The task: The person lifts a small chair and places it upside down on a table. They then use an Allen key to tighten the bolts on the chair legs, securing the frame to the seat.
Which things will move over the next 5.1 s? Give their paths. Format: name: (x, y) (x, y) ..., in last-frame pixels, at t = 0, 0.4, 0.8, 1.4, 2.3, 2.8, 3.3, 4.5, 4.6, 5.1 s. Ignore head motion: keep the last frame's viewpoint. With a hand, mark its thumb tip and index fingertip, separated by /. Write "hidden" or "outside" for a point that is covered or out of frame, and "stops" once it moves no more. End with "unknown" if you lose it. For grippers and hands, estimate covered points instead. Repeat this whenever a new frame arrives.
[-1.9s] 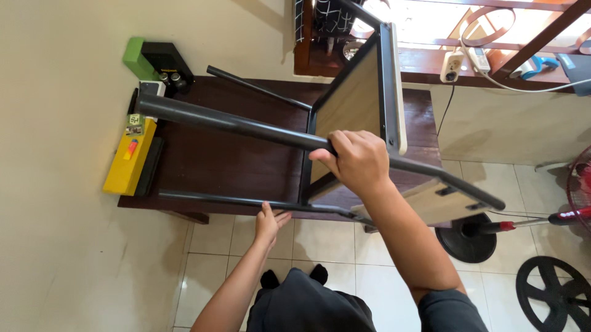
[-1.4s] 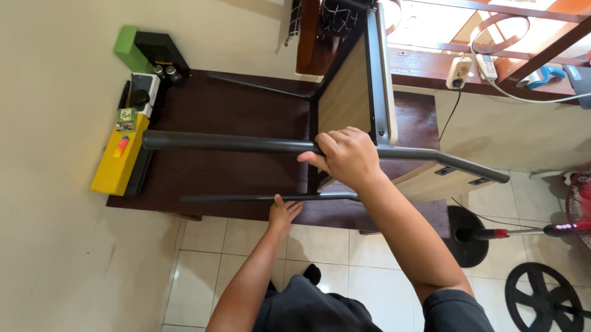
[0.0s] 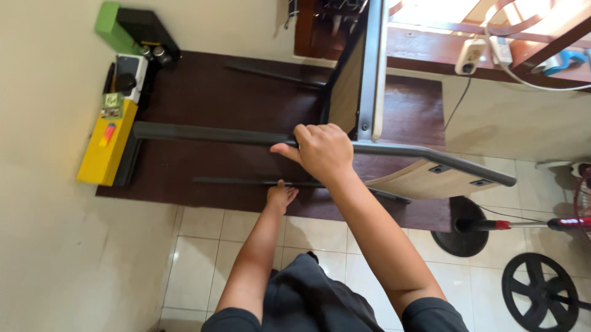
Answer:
small chair with black metal frame and wooden seat: (344, 111) (338, 112) (341, 114) (338, 114) (339, 121) (335, 120) (324, 115) (310, 123) (312, 123) (317, 120)
left hand: (282, 175)/(293, 183) (278, 180)/(284, 184) (277, 181)/(278, 181) (263, 179)/(268, 160) (224, 145)/(225, 169) (219, 149)/(219, 173) (277, 181)/(291, 187) (427, 188)/(422, 177) (428, 187)/(423, 175) (423, 187)/(422, 176)
right hand: (273, 148)/(306, 145) (262, 157)/(294, 153) (262, 160)/(295, 156) (355, 150)/(351, 154) (497, 185)/(495, 187) (489, 181)/(486, 180) (468, 218)/(455, 219) (429, 205)/(424, 203) (427, 203)/(423, 204) (427, 200)/(422, 196)

